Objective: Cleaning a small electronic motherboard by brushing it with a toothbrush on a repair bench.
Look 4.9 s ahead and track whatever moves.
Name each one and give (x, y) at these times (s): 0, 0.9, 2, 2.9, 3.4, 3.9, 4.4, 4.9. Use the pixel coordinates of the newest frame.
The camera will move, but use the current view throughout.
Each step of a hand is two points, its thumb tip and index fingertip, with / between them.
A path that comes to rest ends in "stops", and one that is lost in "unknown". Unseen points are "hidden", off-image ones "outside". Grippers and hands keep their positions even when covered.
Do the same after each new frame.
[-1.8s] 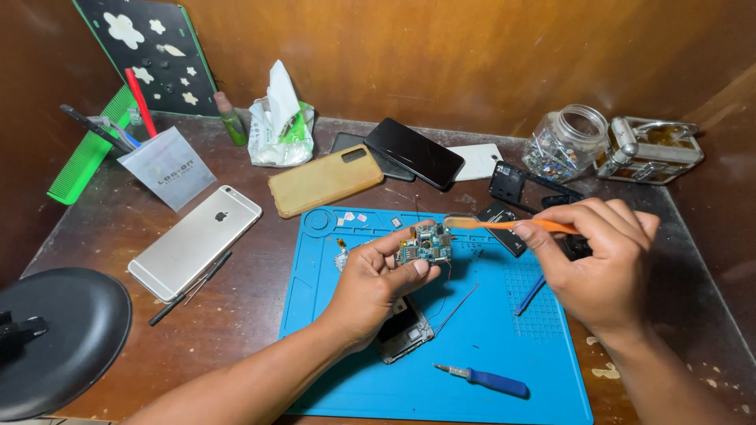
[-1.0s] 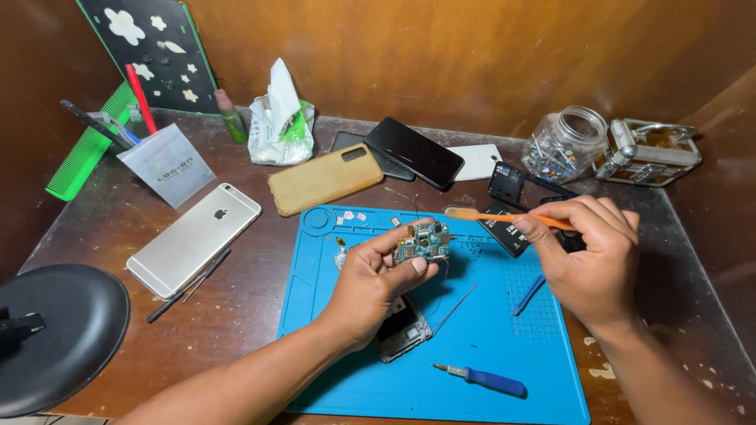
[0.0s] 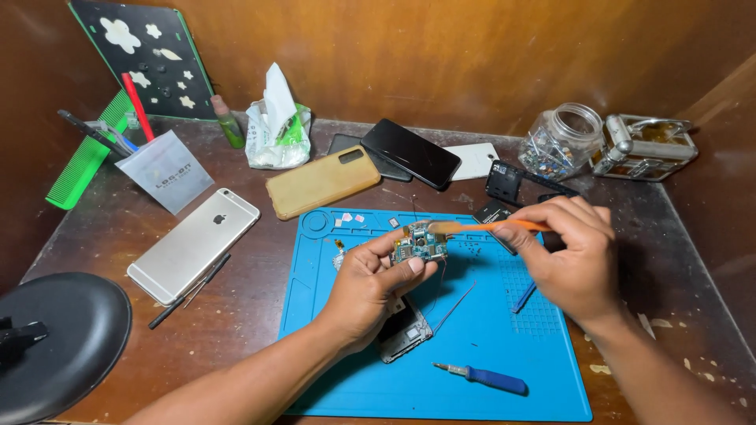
orange toothbrush: (496, 226) (510, 224) (488, 240) (519, 221) (498, 233) (507, 227) (507, 216) (503, 232)
left hand: (423, 261)/(430, 229) (420, 258)/(429, 227) (411, 253)/(429, 232) (408, 249)/(424, 230) (411, 251)/(429, 231) (413, 252)/(431, 233) (414, 255)/(429, 232) (418, 257)/(433, 231)
right hand: (496, 226)/(508, 228) (510, 223)/(522, 221) (488, 241)/(498, 239) (526, 217)/(538, 218) (499, 232)/(509, 234) (508, 225)/(522, 227) (512, 212)/(531, 217) (504, 232)/(518, 230)

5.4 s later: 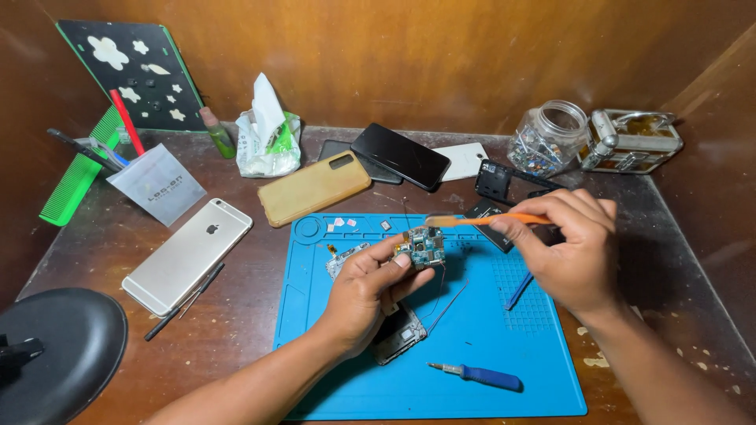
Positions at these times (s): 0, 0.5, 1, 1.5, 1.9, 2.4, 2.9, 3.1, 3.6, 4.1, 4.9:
orange toothbrush: (493, 220) (495, 223) (477, 234) (507, 210) (507, 215) (488, 246) (481, 237) (485, 242) (464, 252) (486, 236) (475, 252)
left hand: (407, 258)/(422, 232) (407, 257)/(420, 232) (408, 256)/(424, 233) (402, 254)/(416, 229) (405, 257)/(416, 231) (403, 254)/(406, 227) (400, 251)/(408, 230) (401, 251)/(415, 230) (401, 250)/(411, 230) (397, 247)/(416, 228) (404, 255)/(414, 234)
right hand: (494, 219)/(511, 219) (498, 219)/(515, 222) (475, 232)/(493, 232) (509, 207)/(522, 210) (512, 212)/(521, 214) (489, 246)/(502, 240) (482, 235)/(500, 236) (490, 240)/(503, 236) (464, 252)/(482, 249) (488, 234)/(507, 232) (479, 248)/(494, 248)

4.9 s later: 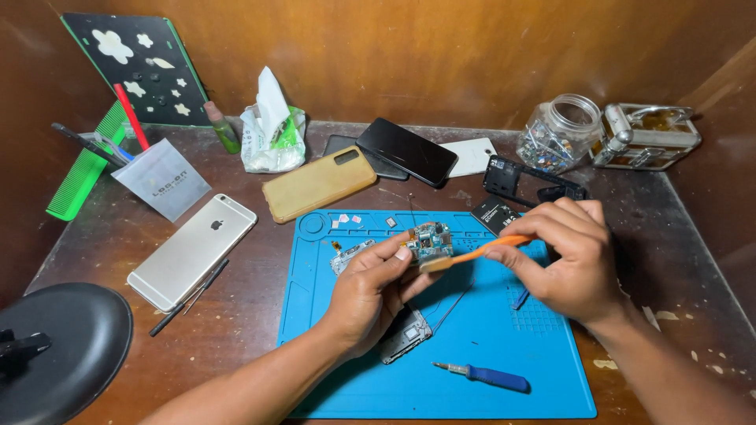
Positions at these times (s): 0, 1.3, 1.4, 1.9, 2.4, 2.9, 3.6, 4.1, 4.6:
small phone motherboard: (430, 243) (433, 252) (434, 249) (430, 251) (442, 269) (454, 255) (432, 249) (428, 237) (429, 236)
orange toothbrush: (482, 250) (479, 242) (468, 258) (510, 216) (497, 261) (512, 281) (481, 273) (459, 248) (460, 245)
left hand: (409, 253)/(420, 232) (430, 296)/(433, 234) (428, 294)/(424, 232) (423, 274)/(429, 234) (434, 281)/(450, 245) (456, 295)/(425, 237) (424, 270)/(433, 229) (413, 260)/(423, 224) (416, 261)/(426, 222)
right hand: (487, 247)/(502, 247) (483, 240)/(496, 239) (472, 256)/(487, 252) (518, 217)/(516, 223) (474, 270)/(472, 263) (475, 256)/(482, 271) (458, 261)/(471, 249) (463, 252)/(479, 250) (462, 247)/(484, 242)

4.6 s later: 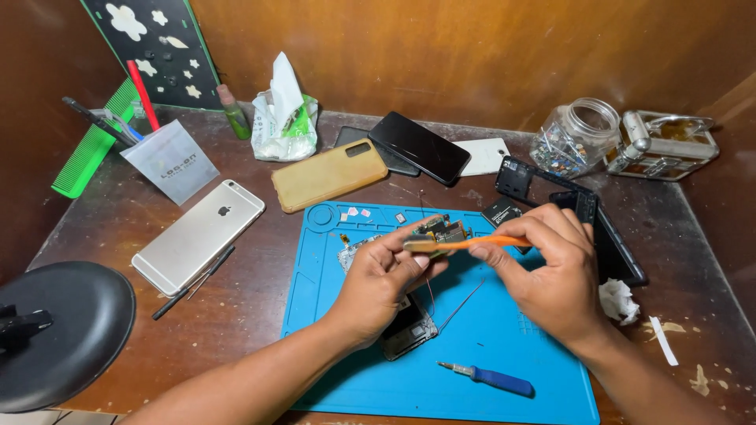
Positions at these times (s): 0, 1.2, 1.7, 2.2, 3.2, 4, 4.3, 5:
orange toothbrush: (471, 243) (503, 216) (495, 233) (489, 230) (479, 240) (490, 229) (497, 221) (483, 235)
right hand: (474, 245)/(496, 241) (510, 219)/(526, 215) (505, 235)/(516, 229) (493, 232)/(503, 225) (486, 242)/(502, 237) (500, 230)/(510, 226) (507, 223)/(518, 218) (491, 234)/(502, 229)

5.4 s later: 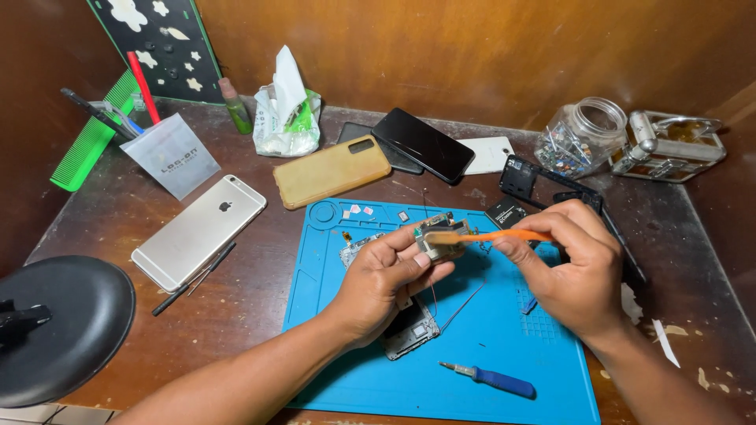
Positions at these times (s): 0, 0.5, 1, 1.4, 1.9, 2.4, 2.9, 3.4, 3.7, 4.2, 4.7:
orange toothbrush: (490, 236) (479, 246) (479, 245) (485, 240) (522, 217) (498, 240) (522, 215) (514, 225) (524, 215) (506, 228) (521, 218)
left hand: (430, 257)/(448, 223) (429, 269)/(446, 235) (431, 259)/(445, 232) (426, 252)/(441, 225) (424, 250)/(437, 218) (428, 254)/(440, 223) (423, 248)/(435, 215) (425, 251)/(437, 216) (424, 250)/(436, 215) (427, 253)/(440, 220) (429, 254)/(443, 220)
right hand: (501, 236)/(511, 232) (486, 247)/(504, 240) (484, 248)/(506, 243) (493, 241)/(510, 236) (529, 218)/(550, 217) (504, 241)/(521, 234) (525, 217)/(541, 217) (522, 224)/(537, 222) (530, 217)/(550, 214) (512, 228)/(526, 226) (526, 220)/(544, 215)

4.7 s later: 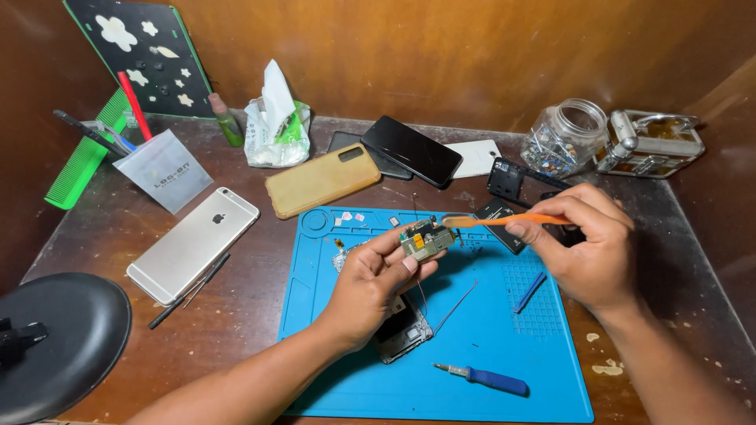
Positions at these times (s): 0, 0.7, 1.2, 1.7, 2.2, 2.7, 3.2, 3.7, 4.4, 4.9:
small phone motherboard: (426, 240) (417, 234) (416, 238) (414, 237) (414, 239) (412, 237) (409, 239) (411, 241) (415, 246) (411, 248)
orange toothbrush: (507, 220) (498, 226) (497, 237) (489, 240) (484, 233) (487, 237) (494, 233) (480, 239) (483, 242) (472, 242)
left hand: (418, 257)/(431, 224) (410, 253)/(421, 217) (407, 248)/(413, 223) (409, 254)/(413, 224) (411, 252)/(419, 223) (410, 253)/(416, 220) (413, 254)/(411, 232) (419, 259)/(408, 236) (425, 266)/(408, 242) (420, 266)/(399, 250)
right hand: (512, 221)/(529, 216) (501, 226)/(517, 221) (501, 240)/(514, 234) (495, 241)/(512, 234) (487, 234)/(499, 230) (494, 238)/(513, 233) (501, 231)/(515, 231) (484, 242)/(500, 237) (491, 242)/(507, 235) (478, 243)/(490, 238)

